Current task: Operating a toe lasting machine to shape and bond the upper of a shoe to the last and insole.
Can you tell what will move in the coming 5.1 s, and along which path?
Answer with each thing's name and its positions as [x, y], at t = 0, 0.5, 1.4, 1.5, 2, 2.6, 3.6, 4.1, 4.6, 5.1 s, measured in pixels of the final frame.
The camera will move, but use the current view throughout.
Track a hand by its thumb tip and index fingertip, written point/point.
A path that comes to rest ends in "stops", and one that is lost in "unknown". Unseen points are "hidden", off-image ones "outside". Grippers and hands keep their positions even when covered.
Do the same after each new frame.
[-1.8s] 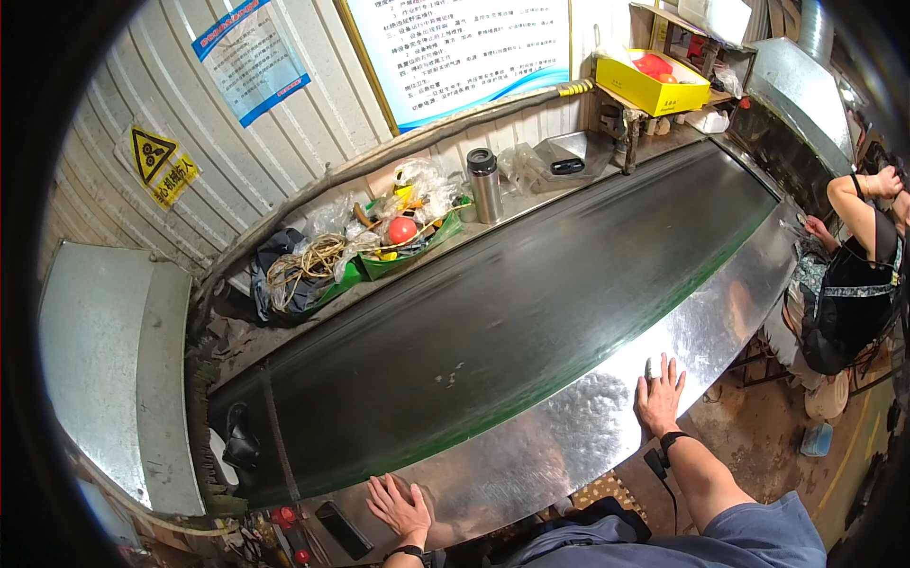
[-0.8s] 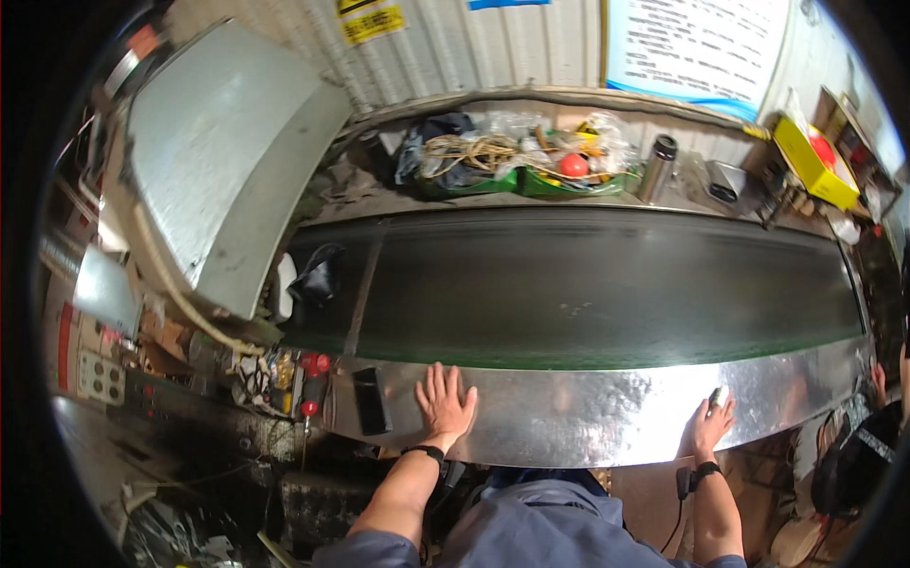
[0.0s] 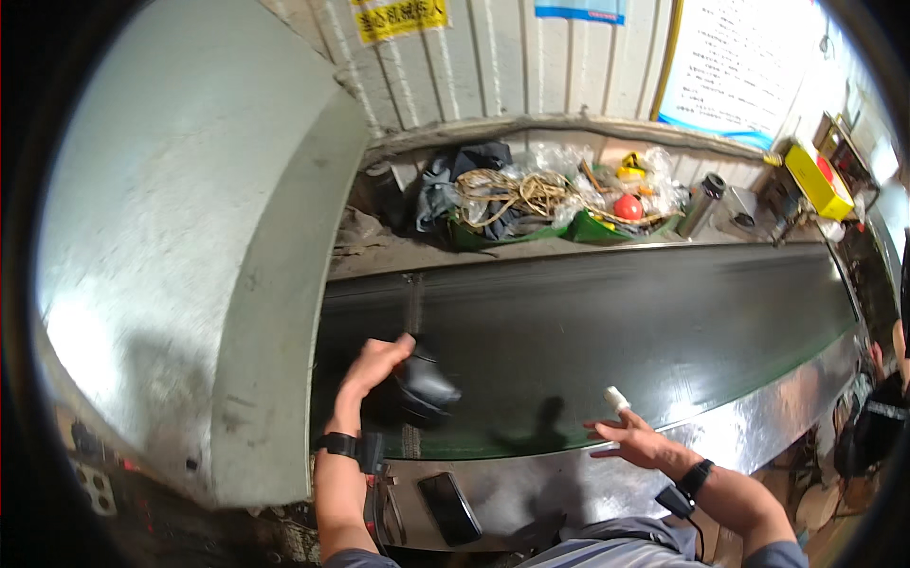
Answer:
black leather shoe upper: [422, 383] [603, 404] [707, 439] [715, 448] [681, 493] [669, 493] hidden hidden hidden hidden
green shoe last with insole: [296, 378] [295, 375] [681, 489] [674, 491] [709, 517] [697, 518] hidden hidden hidden hidden
left hand: [407, 347]/[402, 354] [311, 401]/[281, 392] [673, 525]/[689, 517] [687, 537]/[697, 520] [621, 431]/[611, 436] [632, 447]/[600, 445] unknown
right hand: [601, 424]/[606, 401] [652, 411]/[648, 395] [750, 443]/[729, 445] [765, 445]/[743, 443] [673, 539]/[713, 494] [668, 535]/[681, 494] outside outside outside outside

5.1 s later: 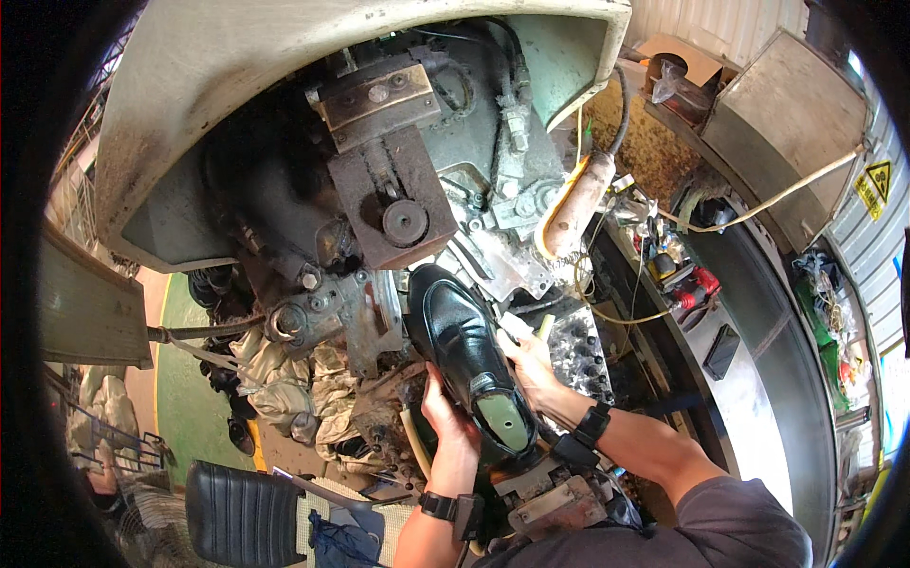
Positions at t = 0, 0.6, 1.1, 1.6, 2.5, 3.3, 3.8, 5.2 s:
black leather shoe upper: [462, 344] [461, 340] [463, 338] [463, 338] [469, 345] [467, 346] [473, 357] [474, 360]
green shoe last with insole: [502, 419] [509, 417] [510, 413] [510, 413] [492, 400] [495, 398] [501, 407] [502, 412]
left hand: [431, 364]/[454, 350] [425, 360]/[446, 350] [397, 409]/[403, 406] [486, 402]/[449, 370] [512, 398]/[440, 365] [516, 394]/[443, 361] [517, 396]/[446, 367] [439, 399]/[425, 379]
right hand: [498, 332]/[490, 318] [498, 328]/[488, 322] [539, 338]/[531, 334] [557, 381]/[573, 380] [557, 389]/[563, 388] [562, 384]/[562, 370] [654, 511]/[638, 492] [488, 427]/[510, 368]

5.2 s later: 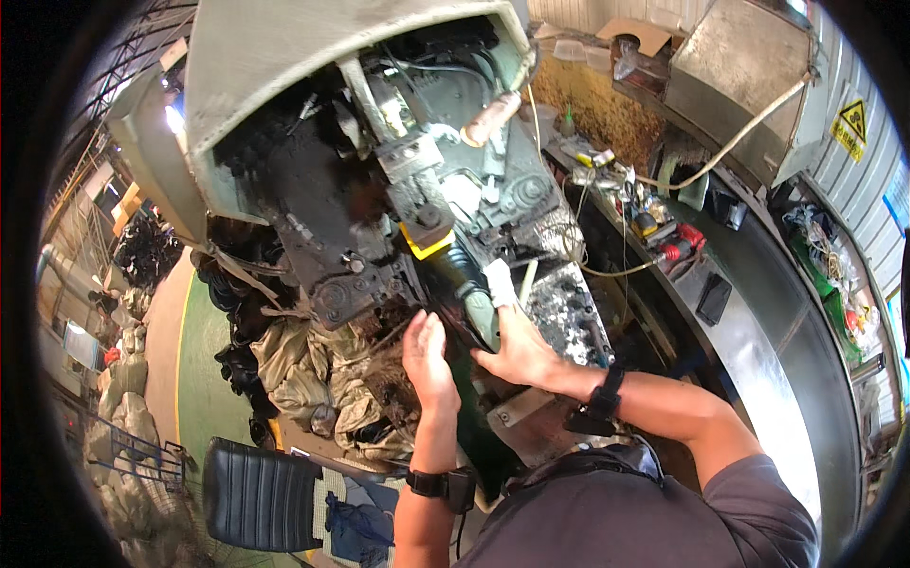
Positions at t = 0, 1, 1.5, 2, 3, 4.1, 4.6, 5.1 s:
black leather shoe upper: [458, 274] [688, 401] [790, 427] [826, 532] stops
green shoe last with insole: [482, 317] [731, 481] [791, 449] [825, 534] stops
black leather shoe upper: [725, 209] [725, 209] [725, 209] [725, 209] [817, 317] [785, 395] [768, 403] [776, 388]
green shoe last with insole: [691, 186] [691, 186] [691, 186] [691, 186] [720, 207] [815, 345] [788, 424] [799, 412]
left hand: [434, 324]/[423, 311] [665, 376]/[641, 315] [728, 397]/[722, 393] [732, 312]/[727, 304] [697, 231]/[690, 199] [776, 356]/[769, 369] [757, 364]/[744, 363] [760, 355]/[749, 350]
right hand: [479, 350]/[495, 295] [663, 484]/[680, 411] [797, 451]/[787, 446] [793, 542]/[790, 544] [795, 374]/[795, 377] [754, 460]/[769, 449] [737, 459]/[769, 435] [758, 449]/[772, 416]

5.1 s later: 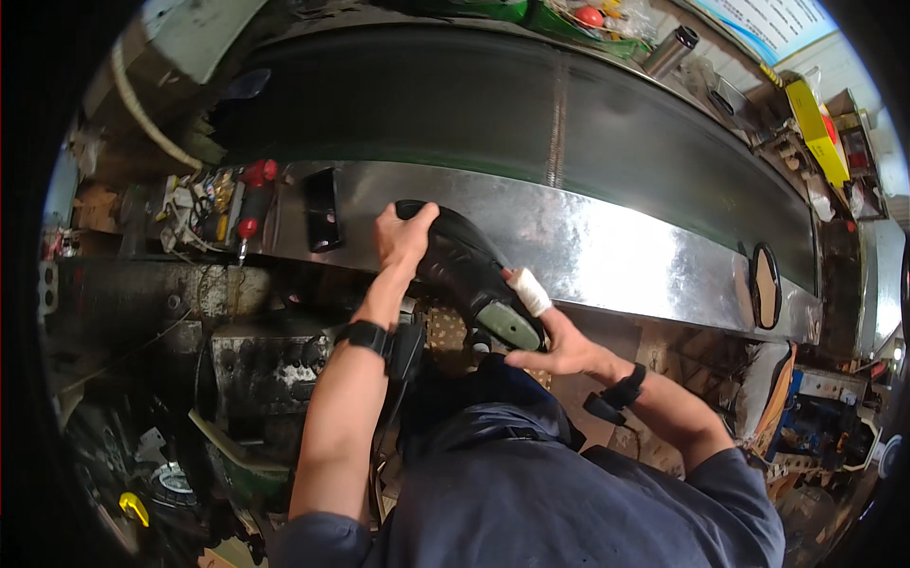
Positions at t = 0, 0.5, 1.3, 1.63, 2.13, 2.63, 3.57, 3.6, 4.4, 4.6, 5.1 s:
black leather shoe upper: [462, 270] [279, 442] [197, 470] [200, 471] [201, 474] [194, 480] [186, 485] [186, 485] [191, 493] stops
green shoe last with insole: [506, 325] [332, 513] [233, 498] [241, 495] [248, 496] [244, 497] [242, 479] [242, 479] [224, 493] stops
left hand: [433, 207]/[419, 209] [181, 462]/[186, 456] [204, 509]/[198, 491] [210, 502]/[205, 486] [212, 497]/[210, 483] [207, 501]/[205, 482] [228, 532]/[217, 524] [220, 531]/[208, 520] [220, 505]/[197, 525] stops
right hand: [512, 358]/[508, 282] [246, 450]/[236, 425] [196, 470]/[196, 465] [198, 464]/[193, 460] [188, 460]/[188, 452] [184, 463]/[189, 461] [227, 439]/[233, 421] [229, 442]/[235, 425] [216, 445]/[221, 432] stops

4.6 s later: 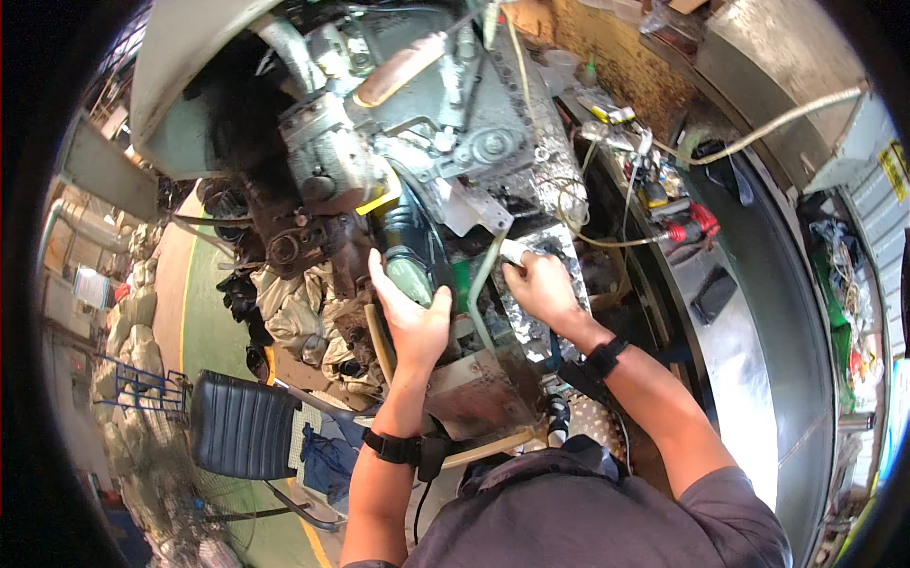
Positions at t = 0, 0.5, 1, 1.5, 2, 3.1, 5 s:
green shoe last with insole: [409, 280] [401, 273] [400, 275] [404, 275] [408, 274] [446, 264] hidden
left hand: [442, 291]/[375, 252] [438, 287]/[375, 246] [437, 287]/[374, 248] [439, 286]/[375, 250] [440, 287]/[378, 250] [380, 276]/[387, 261] [696, 367]/[687, 353]
right hand: [508, 269]/[518, 271] [509, 265]/[519, 264] [509, 268]/[515, 265] [511, 266]/[517, 264] [513, 267]/[522, 265] [419, 309]/[445, 251] [809, 456]/[806, 450]

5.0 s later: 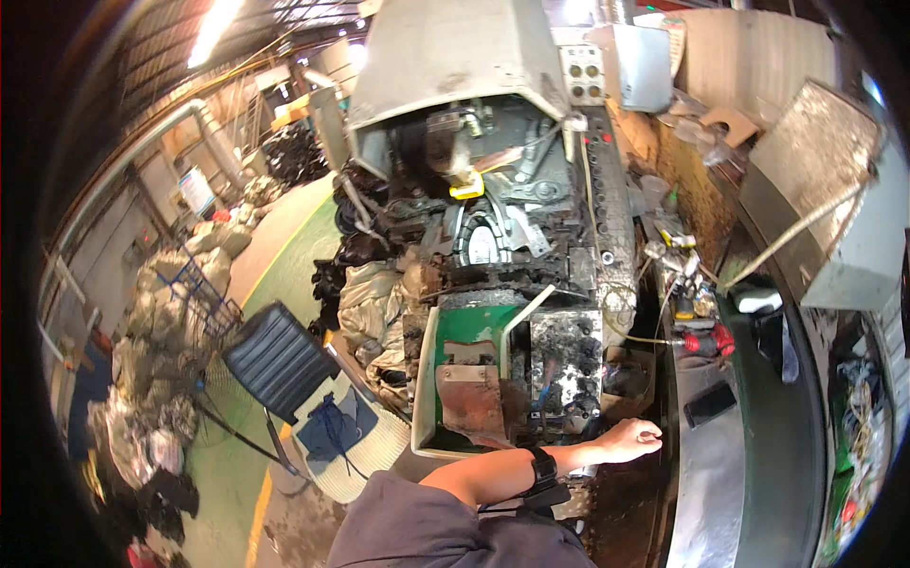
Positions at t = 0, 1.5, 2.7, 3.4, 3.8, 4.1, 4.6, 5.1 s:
black leather shoe upper: [775, 345] [728, 483] outside [659, 516] [649, 524] [647, 513] [577, 413] [506, 322]
green shoe last with insole: [756, 300] hidden [780, 501] [716, 547] [707, 555] [709, 544] [597, 464] [483, 347]
left hand: [661, 446]/[659, 437] [753, 339]/[762, 317] [685, 550]/[683, 549] [729, 478]/[719, 478] [714, 511]/[718, 484] [720, 486]/[712, 477] [653, 335]/[649, 332] [452, 239]/[467, 246]
right hand: outside [724, 514]/[726, 532] outside [656, 549]/[694, 565] [629, 559]/[675, 559] [637, 551]/[679, 552] [655, 404]/[650, 404] [514, 291]/[510, 296]

